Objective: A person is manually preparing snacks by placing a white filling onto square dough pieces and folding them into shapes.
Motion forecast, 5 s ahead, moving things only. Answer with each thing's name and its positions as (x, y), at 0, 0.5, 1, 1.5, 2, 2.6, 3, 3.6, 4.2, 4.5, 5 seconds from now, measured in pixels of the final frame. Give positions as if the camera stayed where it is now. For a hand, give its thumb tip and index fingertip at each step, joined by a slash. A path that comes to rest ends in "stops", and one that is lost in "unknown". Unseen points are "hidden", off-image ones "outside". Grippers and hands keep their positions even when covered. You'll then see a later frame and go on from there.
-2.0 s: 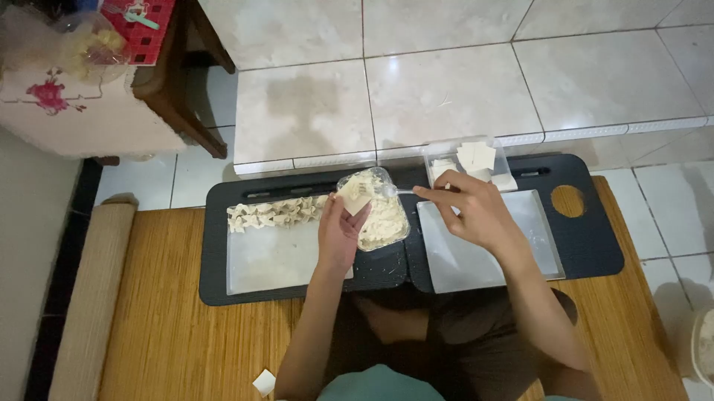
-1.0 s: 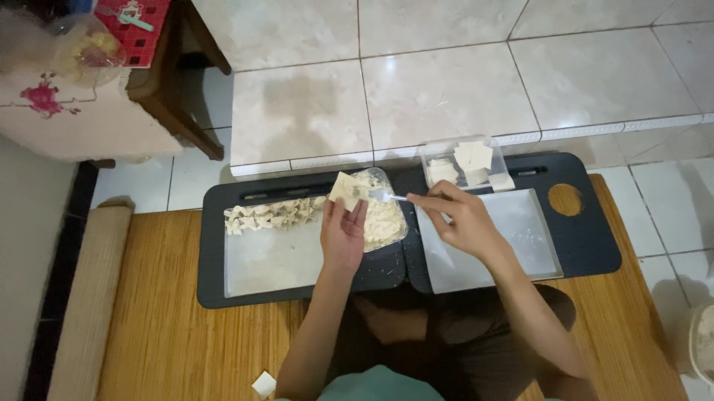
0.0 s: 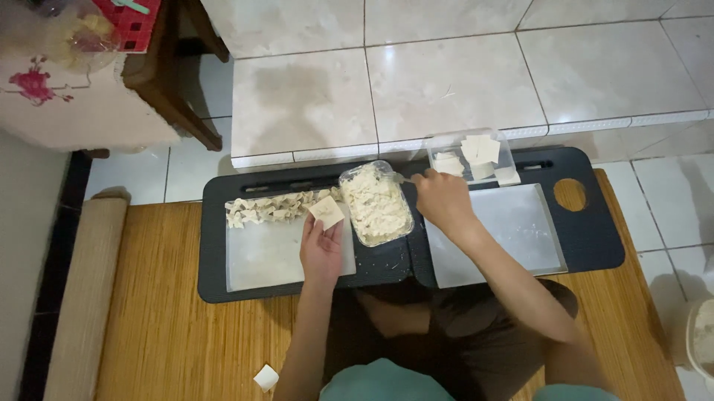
metal fork: (408, 180) (386, 176) (388, 183) (389, 184) (391, 186) (394, 187) (392, 195) (387, 192) (399, 184) (394, 191) (387, 190)
left hand: (316, 220)/(313, 205) (326, 226)/(322, 211) stops
right hand: (425, 184)/(420, 186) (402, 177)/(406, 189) (400, 181)/(401, 185) (406, 179)/(407, 184) (401, 181)/(396, 184) (411, 185)/(402, 186) (406, 190)/(399, 193) (401, 189)/(395, 190) (417, 185)/(409, 186) (407, 185)/(399, 188) (394, 186)/(391, 186)

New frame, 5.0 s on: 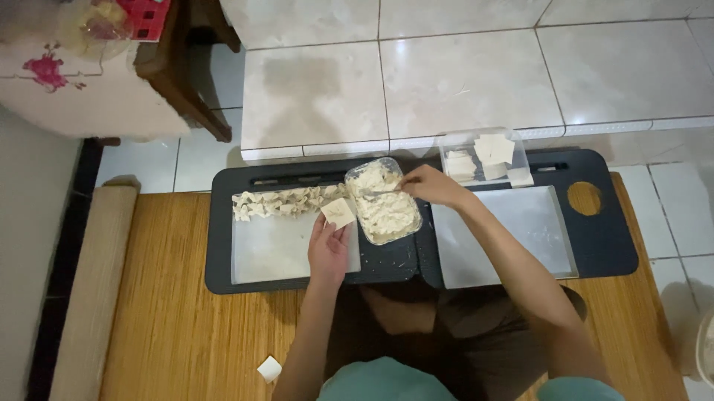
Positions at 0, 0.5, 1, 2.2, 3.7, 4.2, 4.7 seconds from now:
metal fork: (395, 189) (400, 186) (408, 199) (413, 198) (405, 187) (421, 209) (427, 222)
right hand: (402, 186)/(399, 186) (412, 186)/(401, 188) (422, 200)/(416, 199) (431, 190)/(435, 200) (418, 189)/(413, 186) (434, 212)/(431, 211) (446, 223)/(440, 220)

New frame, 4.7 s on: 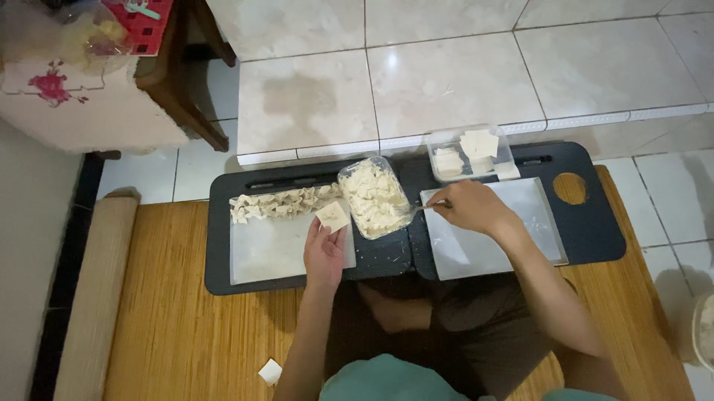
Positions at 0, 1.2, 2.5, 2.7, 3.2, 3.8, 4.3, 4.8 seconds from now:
square dough wrapper: (332, 216) (332, 221) (347, 231) (348, 232) (350, 232) (348, 231) stops
metal fork: (419, 208) (402, 205) (395, 213) (394, 214) (397, 217) (399, 218) (396, 219) (407, 202)
left hand: (326, 228)/(319, 212) (325, 232)/(319, 217) (344, 241)/(338, 225) (345, 239)/(339, 224) (343, 238)/(340, 223) (342, 237)/(339, 222) (341, 237)/(339, 221) (336, 238)/(333, 223)
right hand: (437, 207)/(432, 206) (418, 201)/(413, 198) (406, 207)/(408, 212) (407, 208)/(413, 215) (415, 210)/(410, 215) (411, 215)/(408, 222) (406, 215)/(407, 224) (417, 200)/(417, 211)

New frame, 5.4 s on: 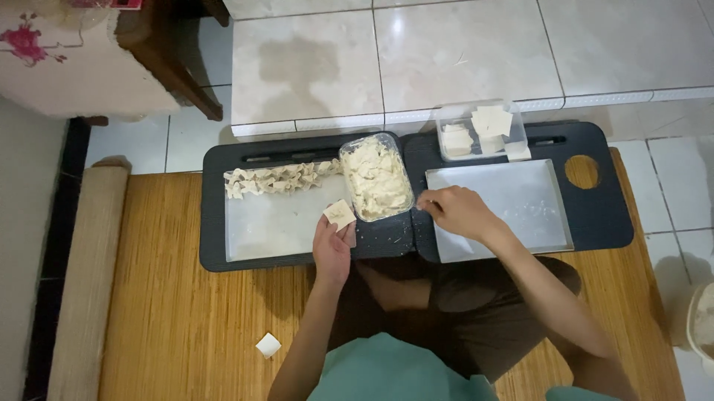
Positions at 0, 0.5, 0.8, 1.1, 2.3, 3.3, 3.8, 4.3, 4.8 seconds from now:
square dough wrapper: (339, 214) (343, 216) (344, 217) (344, 216) (340, 214) (362, 185) (357, 182) (357, 180) (375, 174)
metal fork: (414, 205) (406, 207) (402, 206) (400, 204) (403, 192) (407, 186) (416, 181) (423, 177) (442, 165)
left hand: (334, 220)/(328, 205) (337, 222)/(332, 206) (339, 223)/(334, 206) (338, 223)/(333, 206) (334, 221)/(329, 205) (345, 194)/(351, 177) (343, 191)/(344, 174) (343, 191)/(342, 173) (370, 193)/(360, 170)
right hand: (424, 202)/(425, 212) (421, 202)/(414, 208) (414, 206)/(407, 210) (414, 206)/(407, 205) (424, 190)/(415, 194) (424, 190)/(416, 188) (436, 184)/(429, 183) (446, 178)/(437, 177) (464, 171)/(457, 170)

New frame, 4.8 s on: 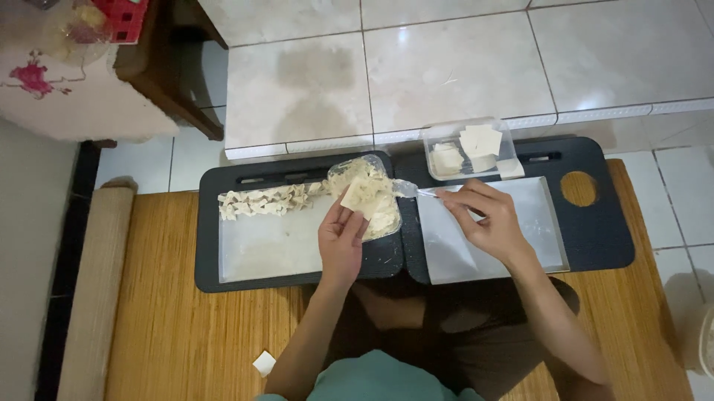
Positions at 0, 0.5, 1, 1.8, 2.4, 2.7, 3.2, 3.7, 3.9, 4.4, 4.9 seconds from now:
square dough wrapper: (363, 197) (383, 195) (385, 192) (382, 193) (394, 191) (402, 201) (397, 192) (389, 188) (391, 192) (392, 193) (386, 202)
metal fork: (423, 193) (446, 189) (451, 190) (438, 205) (460, 193) (467, 200) (469, 199) (468, 199) (459, 204) (459, 202) (451, 209)
left hand: (358, 217)/(348, 193) (385, 208)/(367, 176) (385, 206)/(370, 183) (380, 210)/(365, 185) (373, 206)/(377, 184) (379, 205)/(393, 193) (379, 204)/(387, 191) (376, 206)/(377, 188) (376, 206)/(377, 180) (387, 206)/(378, 185) (395, 222)/(371, 195)
right hand: (445, 198)/(437, 197) (471, 198)/(460, 189) (472, 202)/(465, 193) (466, 216)/(455, 211) (489, 201)/(477, 196) (502, 199)/(488, 200) (499, 204)/(486, 202) (495, 212)/(485, 205) (482, 216)/(473, 210) (486, 214)/(474, 206) (478, 217)/(467, 209)

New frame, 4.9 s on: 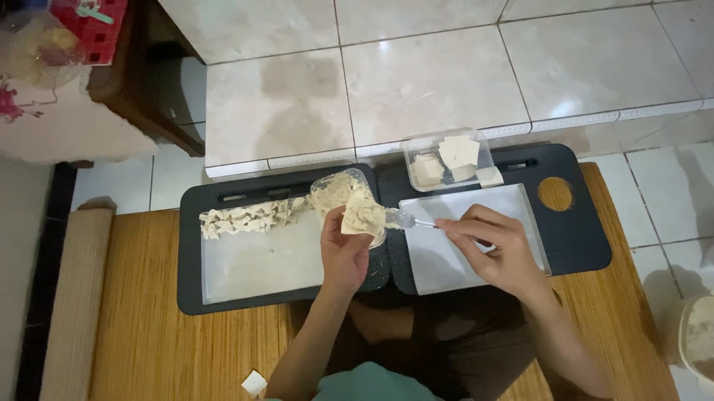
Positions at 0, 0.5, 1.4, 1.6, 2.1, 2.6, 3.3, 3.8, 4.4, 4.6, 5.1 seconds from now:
square dough wrapper: (363, 216) (350, 216) (347, 216) (348, 217) (349, 218) (344, 214) (343, 218) (340, 220) (324, 215) (324, 217) (341, 228)
metal fork: (422, 223) (411, 221) (407, 221) (407, 222) (404, 221) (425, 214) (420, 215) (393, 228) (394, 210) (389, 204) (388, 234)
left hand: (372, 236)/(347, 210) (360, 232)/(332, 204) (358, 228)/(324, 199) (362, 230)/(325, 199) (362, 228)/(324, 196) (354, 220)/(318, 192) (360, 225)/(321, 197) (354, 226)/(320, 200) (338, 222)/(306, 200) (336, 224)/(312, 205) (356, 235)/(341, 214)
right hand: (448, 230)/(436, 223) (438, 228)/(425, 222) (434, 227)/(419, 221) (432, 227)/(419, 219) (432, 228)/(417, 221) (454, 224)/(440, 217) (445, 223)/(431, 217) (422, 232)/(407, 228) (420, 218)/(407, 211) (411, 217)/(400, 213) (388, 240)/(387, 219)

